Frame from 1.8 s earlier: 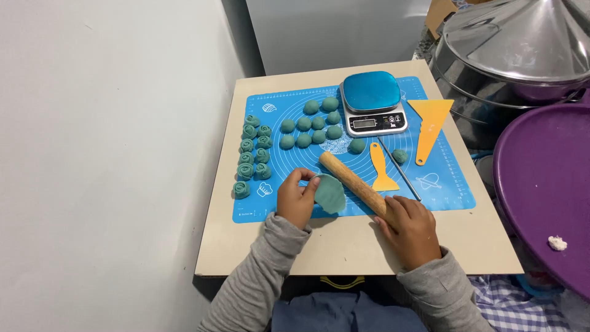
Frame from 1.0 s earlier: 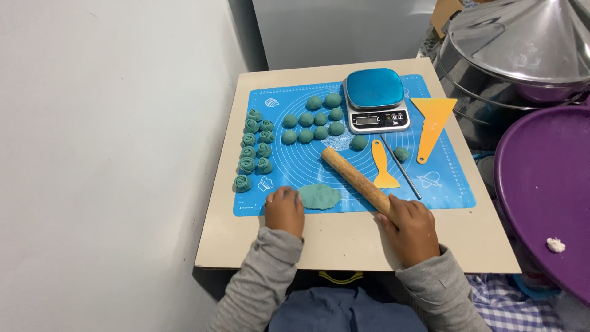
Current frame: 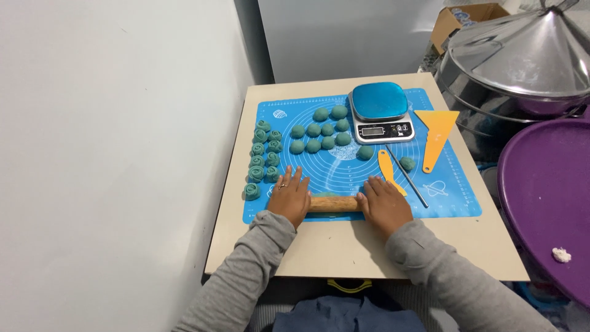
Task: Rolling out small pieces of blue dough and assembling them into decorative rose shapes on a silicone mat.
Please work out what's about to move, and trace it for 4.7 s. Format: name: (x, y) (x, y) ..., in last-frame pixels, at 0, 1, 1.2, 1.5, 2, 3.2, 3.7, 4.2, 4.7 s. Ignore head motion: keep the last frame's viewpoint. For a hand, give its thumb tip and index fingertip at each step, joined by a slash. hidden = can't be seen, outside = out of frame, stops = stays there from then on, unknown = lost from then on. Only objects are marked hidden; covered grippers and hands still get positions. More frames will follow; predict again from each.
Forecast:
wooden rolling pin: (334, 204) (333, 204) (332, 191) (332, 195) (338, 221) (337, 218) (332, 192) (331, 190) (335, 218)
left hand: (310, 192)/(307, 180) (314, 191)/(299, 172) (314, 166)/(298, 147) (315, 175)/(301, 155) (318, 229)/(308, 200) (320, 222)/(310, 195) (318, 166)/(304, 145) (319, 167)/(304, 145) (320, 224)/(308, 198)
right hand: (357, 193)/(364, 185) (355, 194)/(366, 177) (354, 168)/(367, 148) (356, 177)/(368, 156) (363, 226)/(375, 197) (359, 218)/(368, 195) (354, 169)/(366, 148) (352, 166)/(365, 144) (359, 216)/(366, 194)

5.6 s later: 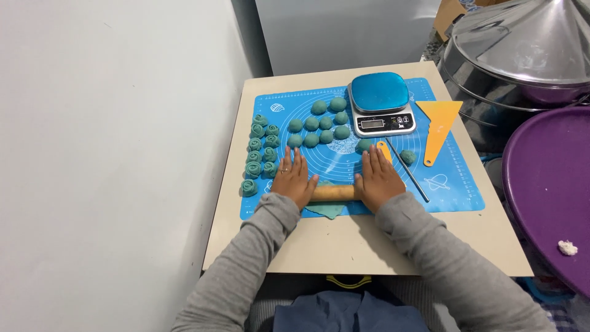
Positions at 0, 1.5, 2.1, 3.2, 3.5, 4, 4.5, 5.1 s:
wooden rolling pin: (335, 193) (331, 181) (335, 218) (282, 195) stops
flattened sheet of blue dough: (326, 207) (326, 207) (326, 207) (326, 207) (319, 201) (322, 202) (344, 196) (344, 191)
left hand: (318, 178)/(303, 158) (317, 152)/(300, 131) (314, 226)/(303, 199) (275, 217)/(263, 204) (277, 213)/(261, 205) (295, 213)/(292, 204) (324, 220)/(317, 197) (336, 231)/(333, 203)
right hand: (357, 175)/(363, 155) (350, 151)/(362, 128) (362, 223)/(368, 195) (324, 187)/(324, 180) (324, 186)/(324, 183) (325, 188)/(320, 189) (340, 176)/(335, 179) (342, 191)/(336, 179)

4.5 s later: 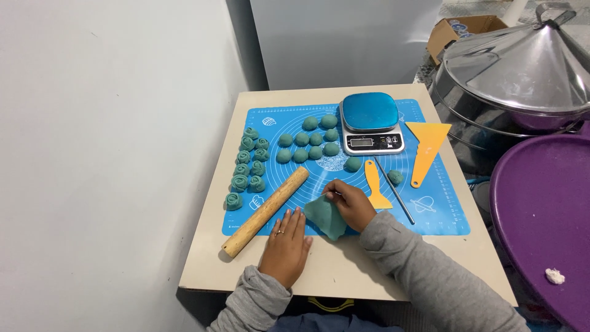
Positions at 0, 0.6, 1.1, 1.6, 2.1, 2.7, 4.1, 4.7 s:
flattened sheet of blue dough: (324, 217) (327, 210) (337, 211) stops
small lump of blue dough: (395, 177) (395, 177) (395, 177) (397, 174) (338, 191) (340, 192) (341, 192) (343, 196)
left hand: (310, 237)/(304, 214) (322, 249)/(320, 221) (302, 235)/(300, 237) (340, 193)/(342, 198) (344, 192)/(337, 173) (351, 198)/(344, 181) (347, 196)/(345, 181) (342, 201)/(348, 186)
right hand: (329, 193)/(324, 195) (330, 208)/(325, 196) (397, 168)/(404, 164) (394, 176)/(396, 168) (343, 192)/(338, 179) (350, 188)/(345, 184) (346, 193)/(345, 186) (352, 197)/(346, 195)

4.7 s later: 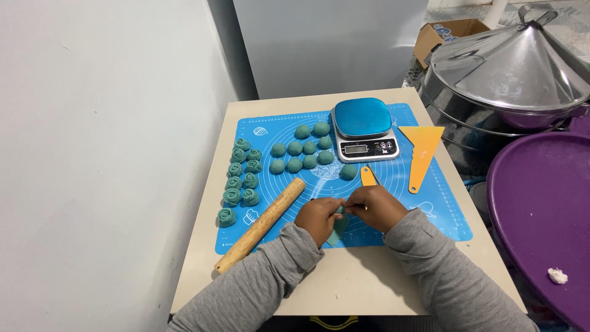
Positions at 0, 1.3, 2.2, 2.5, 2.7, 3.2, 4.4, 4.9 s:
small lump of blue dough: (339, 208) (338, 207) (320, 190) (324, 194) (325, 194) (337, 202) (394, 184) (396, 185)
left hand: (338, 212)/(344, 196) (339, 209)/(343, 196) (318, 189)/(323, 181) (323, 192)/(328, 184) (323, 194)/(330, 185) (340, 205)/(341, 193) (331, 206)/(344, 204) (333, 207)/(345, 206)
right hand: (348, 208)/(342, 206) (349, 201)/(339, 202) (366, 179)/(360, 176) (359, 185)/(351, 177) (356, 187)/(352, 182) (351, 190)/(347, 189) (400, 169)/(402, 167) (367, 186)/(360, 183)

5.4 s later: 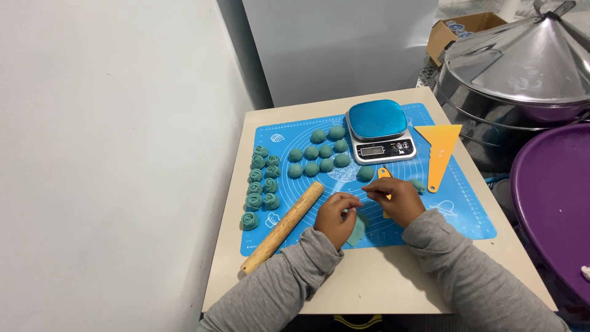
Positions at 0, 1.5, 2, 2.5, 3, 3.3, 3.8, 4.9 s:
right hand: (370, 191)/(363, 187) (367, 195)/(359, 198) (375, 193)/(362, 190) (374, 192)/(368, 196) (376, 193)/(363, 191) (388, 188)/(372, 189) (372, 197)/(367, 193) (382, 188)/(370, 186)

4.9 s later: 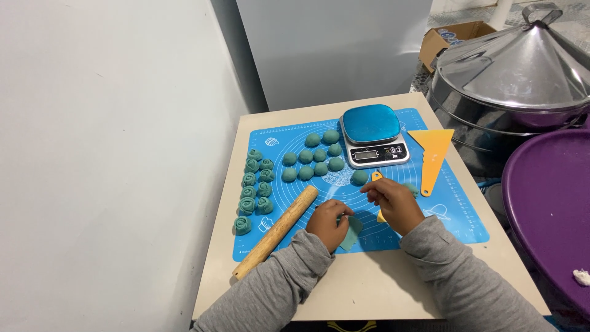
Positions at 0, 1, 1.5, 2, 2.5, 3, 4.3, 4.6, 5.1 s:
left hand: (343, 215)/(353, 214) (344, 215)/(353, 215) (343, 215)/(353, 214) (343, 213)/(352, 213) (345, 213)/(355, 209) (365, 220)/(362, 211) (355, 214)/(359, 213) stops
right hand: (376, 193)/(364, 191) (365, 201)/(360, 201) (368, 192)/(367, 198) (359, 195)/(366, 208) (358, 195)/(370, 210) (357, 199)/(365, 212) (374, 197)/(361, 197) (374, 197)/(358, 195) (366, 204)/(360, 200)

